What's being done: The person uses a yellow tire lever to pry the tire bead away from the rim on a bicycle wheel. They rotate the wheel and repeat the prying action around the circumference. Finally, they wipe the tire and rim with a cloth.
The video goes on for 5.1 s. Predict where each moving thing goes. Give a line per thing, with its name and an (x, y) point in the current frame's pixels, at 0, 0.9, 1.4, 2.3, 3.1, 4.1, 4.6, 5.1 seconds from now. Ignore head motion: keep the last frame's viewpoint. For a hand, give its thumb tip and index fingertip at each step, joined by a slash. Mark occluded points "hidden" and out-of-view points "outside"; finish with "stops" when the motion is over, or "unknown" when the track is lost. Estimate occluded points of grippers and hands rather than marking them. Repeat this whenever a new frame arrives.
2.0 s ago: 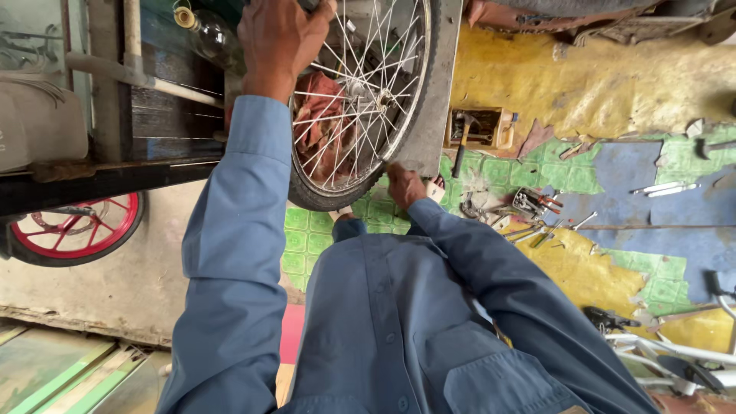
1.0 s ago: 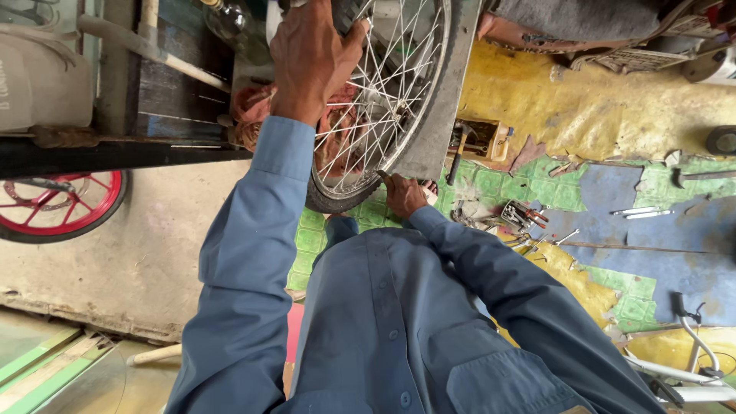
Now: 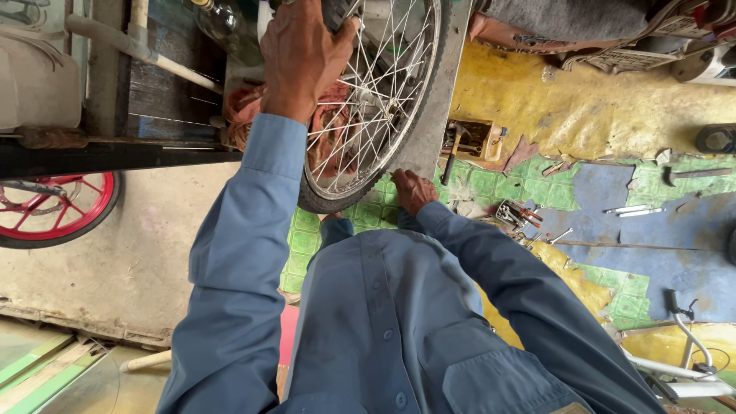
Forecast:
spoked bicycle wheel with black tire: (368, 98) (383, 98) stops
yellow tire lever: hidden (388, 176) (382, 181) (373, 182) (380, 184) (372, 188) stops
left hand: (355, 22)/outside (375, 22)/outside (375, 22)/(343, 0) (374, 20)/(342, 2) (377, 24)/(344, 3) (376, 20)/(346, 4) stops
right hand: (387, 178)/(390, 174) (381, 177)/(388, 182) (378, 189)/(383, 195) (377, 187)/(380, 188) (384, 189)/(386, 192) (378, 190)/(380, 196) stops

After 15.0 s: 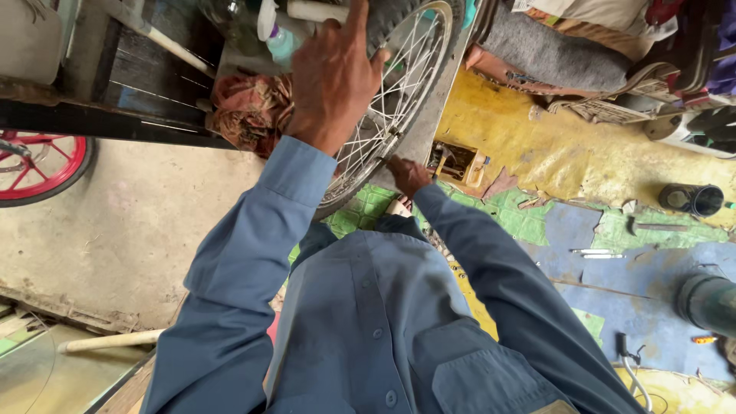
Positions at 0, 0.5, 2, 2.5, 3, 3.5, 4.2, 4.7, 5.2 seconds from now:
spoked bicycle wheel with black tire: (385, 103) (366, 105) (409, 110) (393, 100) (406, 110) (459, 118) (464, 142) (444, 135) (434, 115)
yellow tire lever: (388, 161) (395, 155) (420, 153) (416, 150) (431, 153) (449, 178) (485, 228) (537, 185) (557, 117)
left hand: (388, 49)/outside (363, 61)/outside (433, 72)/outside (408, 39)/outside (449, 60)/outside (500, 132)/(484, 50) (545, 105)/(532, 3) (464, 99)/(391, 16) (425, 122)/(418, 24)
right hand: (386, 160)/(385, 160) (390, 146)/(394, 146) (409, 148)/(408, 153) (413, 150)/(408, 156) (431, 161)/(433, 154) (440, 180)/(444, 183) (436, 236)/(479, 196) (499, 203)/(529, 162) (516, 147)/(541, 93)

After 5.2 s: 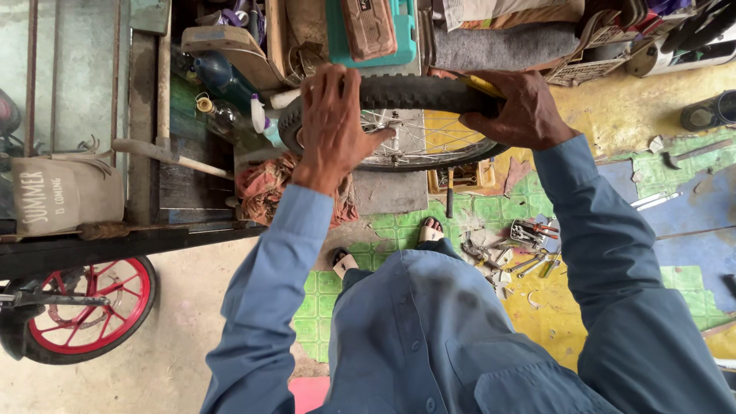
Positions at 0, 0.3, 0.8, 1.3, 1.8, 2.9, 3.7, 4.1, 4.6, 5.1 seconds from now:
spoked bicycle wheel with black tire: (397, 123) (400, 119) (406, 124) (394, 129) (403, 133) (384, 139) (377, 138) (371, 143) (369, 147) (367, 148)
yellow tire lever: (483, 85) (489, 93) (523, 99) (517, 111) (362, 128) (386, 125) (417, 158) hidden hidden hidden
left hand: (394, 131)/(357, 70) (403, 110)/(374, 67) (401, 123)/(373, 80) (356, 137)/(328, 123) (362, 155)/(332, 135) (345, 164)/(321, 140) (369, 136)/(335, 115) (369, 146)/(338, 132) stops
right hand: (466, 119)/(464, 75) (461, 112)/(477, 70) (479, 120)/(517, 70) (477, 124)/(503, 89) (365, 151)/(354, 104) (369, 145)/(375, 96) (422, 169)/(421, 158) (400, 159)/(394, 149) stops

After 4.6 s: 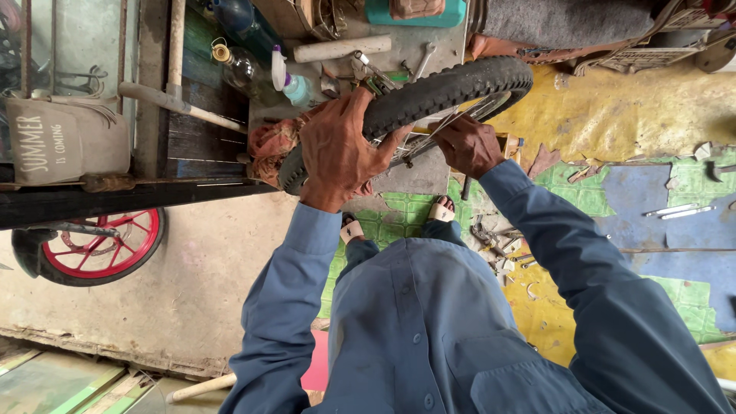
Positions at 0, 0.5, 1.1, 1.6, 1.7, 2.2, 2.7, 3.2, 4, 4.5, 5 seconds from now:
spoked bicycle wheel with black tire: (406, 124) (404, 126) (405, 127) (407, 126) (403, 126) (365, 132) (319, 161) (342, 209) (339, 250) (346, 239) (367, 207)
yellow tire lever: hidden hidden (419, 139) (423, 139) (444, 134) (481, 156) (416, 112) (413, 122) (407, 136) (407, 136) hidden
dirty reddish cloth: (371, 190) (371, 190) (371, 190) (371, 190) (371, 190) (371, 190) (371, 190) (371, 190) (254, 207) (283, 192) (241, 150)
left hand: (408, 128)/(372, 104) (406, 129)/(373, 104) (406, 130)/(373, 107) (409, 128)/(376, 103) (406, 123)/(368, 102) (315, 167)/(290, 159) (272, 227)/(246, 234) (297, 285)/(273, 287) (288, 310)/(268, 309) (295, 292)/(276, 297) (338, 269)/(317, 257)
right hand: (435, 139)/(431, 128) (435, 140)/(428, 131) (429, 145)/(427, 139) (434, 143)/(431, 137) (448, 142)/(448, 136) (477, 160)/(470, 164) (407, 99)/(415, 84) (402, 71)/(398, 73) (328, 152)/(327, 153) (351, 134)/(360, 132) (380, 68)/(388, 57)

